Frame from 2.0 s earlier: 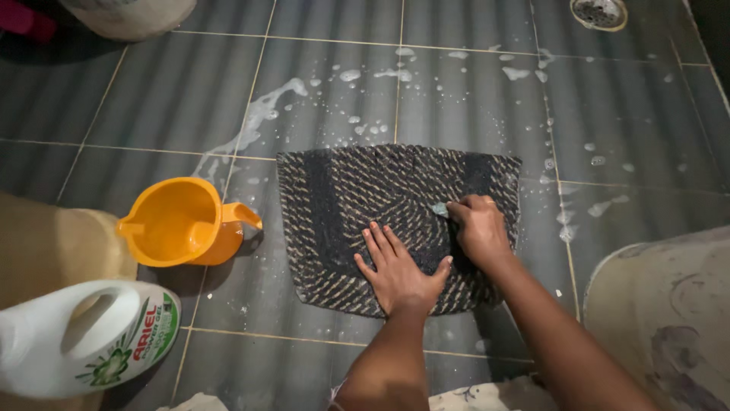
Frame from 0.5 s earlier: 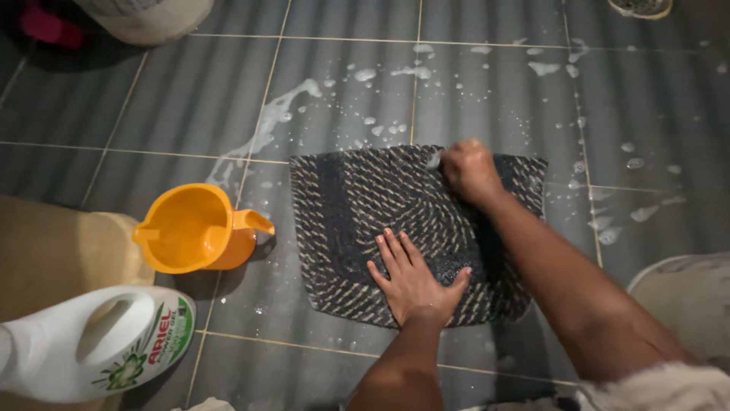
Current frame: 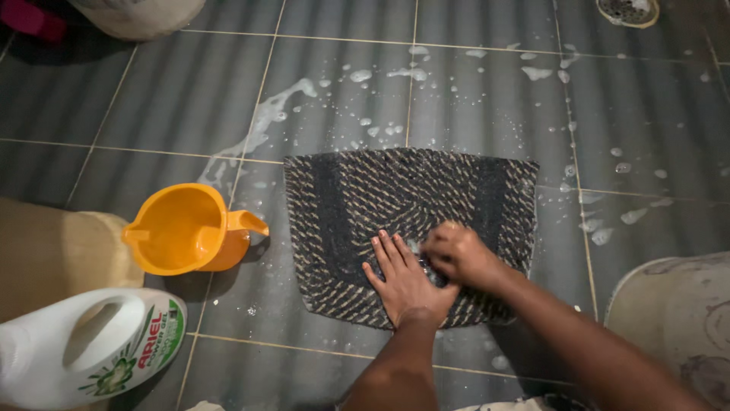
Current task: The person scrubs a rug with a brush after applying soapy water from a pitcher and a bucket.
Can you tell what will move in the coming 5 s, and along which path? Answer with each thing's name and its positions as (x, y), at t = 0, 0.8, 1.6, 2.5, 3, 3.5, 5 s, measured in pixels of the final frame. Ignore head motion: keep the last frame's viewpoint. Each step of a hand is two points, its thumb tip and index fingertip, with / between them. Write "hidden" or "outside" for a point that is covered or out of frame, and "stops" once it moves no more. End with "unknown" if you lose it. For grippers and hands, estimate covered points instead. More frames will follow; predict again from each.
small grey-green scrubber: (420, 249) (457, 240) (468, 224) (510, 168) (486, 254) (497, 159) (465, 228)
left hand: (459, 281)/(391, 236) (458, 269)/(389, 233) (460, 269)/(391, 232) (461, 270)/(397, 233) (461, 270)/(396, 235) (461, 265)/(396, 231) (385, 314)/(352, 265)
right hand: (433, 258)/(424, 247) (478, 244)/(467, 231) (489, 232)/(479, 218) (524, 180)/(521, 171) (512, 270)/(501, 250) (512, 170)/(508, 167) (487, 236)/(477, 227)

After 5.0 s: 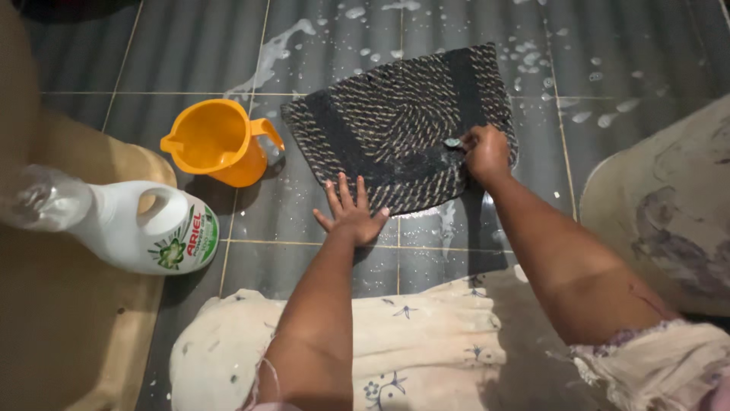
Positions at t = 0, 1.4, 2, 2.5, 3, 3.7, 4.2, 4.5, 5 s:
dark braided rug: (408, 131) (408, 131) (408, 131) (408, 131) (408, 131) (401, 137) (410, 145) (473, 144) (450, 142)
small grey-green scrubber: (455, 143) (426, 148) (445, 164) (478, 155) (473, 156) (484, 152) (493, 141) (470, 76) outside
left hand: (387, 214)/(356, 177) (386, 246)/(361, 176) (389, 246)/(354, 175) (391, 223)/(357, 176) (393, 218)/(362, 177) (359, 195)/(327, 179) (387, 192)/(349, 173) (511, 190)/(465, 183) (326, 151)/(322, 147)
right hand: (474, 149)/(465, 141) (433, 163)/(434, 149) (463, 167)/(454, 159) (488, 170)/(487, 154) (482, 176)/(483, 156) (498, 158)/(498, 150) (508, 133)/(516, 137) (560, 31)/(567, 28) outside

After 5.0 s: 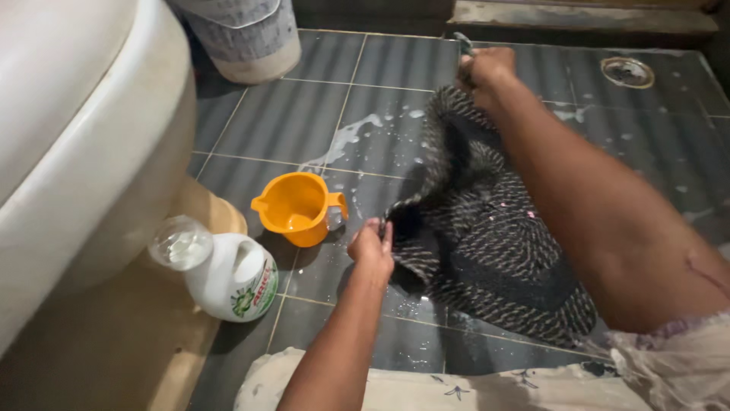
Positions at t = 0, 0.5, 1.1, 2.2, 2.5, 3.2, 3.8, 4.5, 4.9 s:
small grey-green scrubber: (464, 45) (485, 205) (518, 243) (498, 279) stops
orange plastic pitcher: (298, 208) (298, 208) (289, 214) (523, 200) outside outside outside outside outside
left hand: (378, 223)/(376, 219) (364, 203)/(356, 185) (289, 244)/(291, 234) (506, 206)/(506, 206) (687, 129)/(697, 124) outside outside outside outside
right hand: (459, 55)/(460, 55) (488, 205)/(491, 205) (519, 251)/(523, 234) (561, 258)/(567, 181) (729, 172)/outside outside outside outside outside

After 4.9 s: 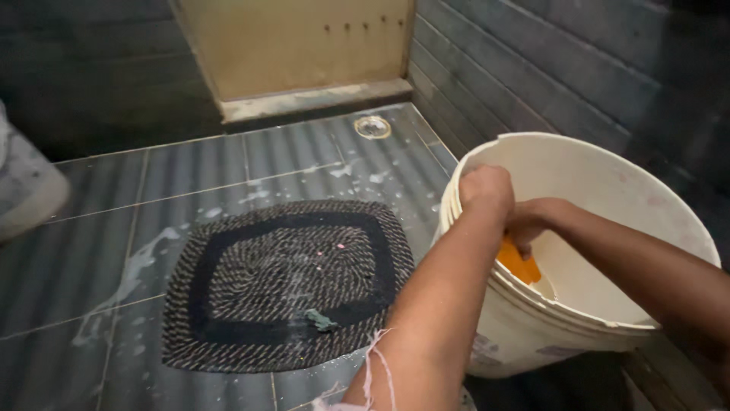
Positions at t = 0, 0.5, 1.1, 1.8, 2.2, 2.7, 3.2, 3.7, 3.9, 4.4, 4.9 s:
orange plastic pitcher: (519, 261) (545, 247) (508, 108) (207, 315) (231, 322) (232, 292) (192, 249) (117, 322) (104, 332) (74, 360) (84, 360)
left hand: (501, 196)/(499, 188) (521, 182)/(526, 176) (502, 149)/(486, 115) (225, 313)/(218, 303) (262, 313)/(240, 295) (265, 287)/(252, 256) (239, 257)/(231, 232) (150, 316)/(146, 315) (144, 326)/(139, 329) (124, 342)/(124, 342) (268, 291)/(253, 267)
right hand: (534, 257)/(499, 249) (580, 242)/(547, 229) (548, 91)/(519, 78) (317, 296)/(315, 265) (314, 289)/(312, 284) (280, 237)/(274, 232) (272, 228)/(267, 215) (342, 280)/(338, 260) (337, 282)/(337, 260) (335, 279)/(333, 259) (351, 262)/(343, 244)

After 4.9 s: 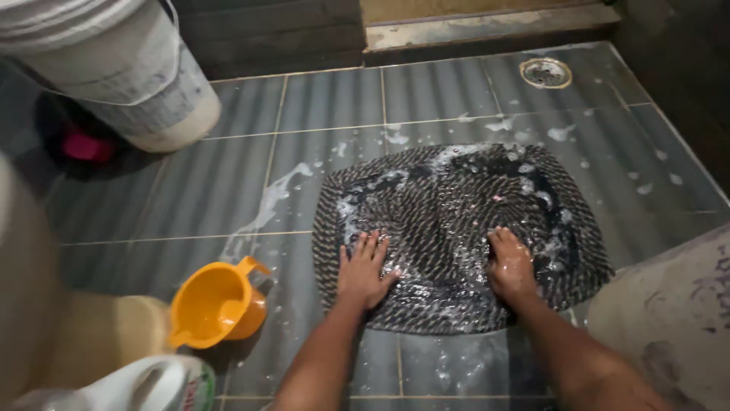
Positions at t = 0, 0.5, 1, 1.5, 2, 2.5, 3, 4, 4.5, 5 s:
small grey-green scrubber: hidden (494, 233) (379, 223) (379, 228) (533, 222) (405, 286) (453, 220) (455, 219) (454, 220) (452, 224)
left hand: (399, 271)/(383, 239) (407, 292)/(381, 257) (392, 312)/(362, 267) (388, 319)/(354, 276) (389, 319)/(355, 276) (389, 321)/(343, 276) stops
right hand: (499, 257)/(492, 232) (503, 247)/(502, 227) (390, 239)/(386, 216) (393, 235)/(384, 223) (539, 243)/(537, 221) (432, 289)/(403, 284) (449, 233)/(449, 221) (464, 235)/(471, 215) (459, 241)/(457, 216) (457, 231)/(461, 224)

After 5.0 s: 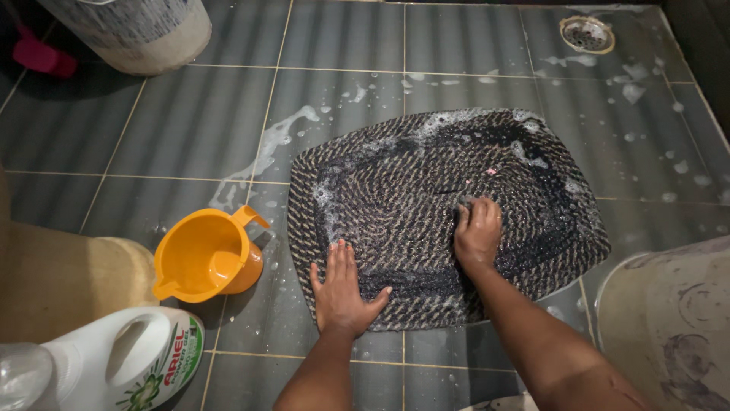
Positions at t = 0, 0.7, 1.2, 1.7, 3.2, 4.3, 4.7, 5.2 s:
right hand: (465, 209)/(470, 203) (465, 215)/(466, 202) (460, 211)/(469, 210) (469, 222)/(469, 211) (473, 216)/(472, 202) (483, 217)/(485, 202) (481, 217)/(483, 210) (473, 208)/(476, 221)

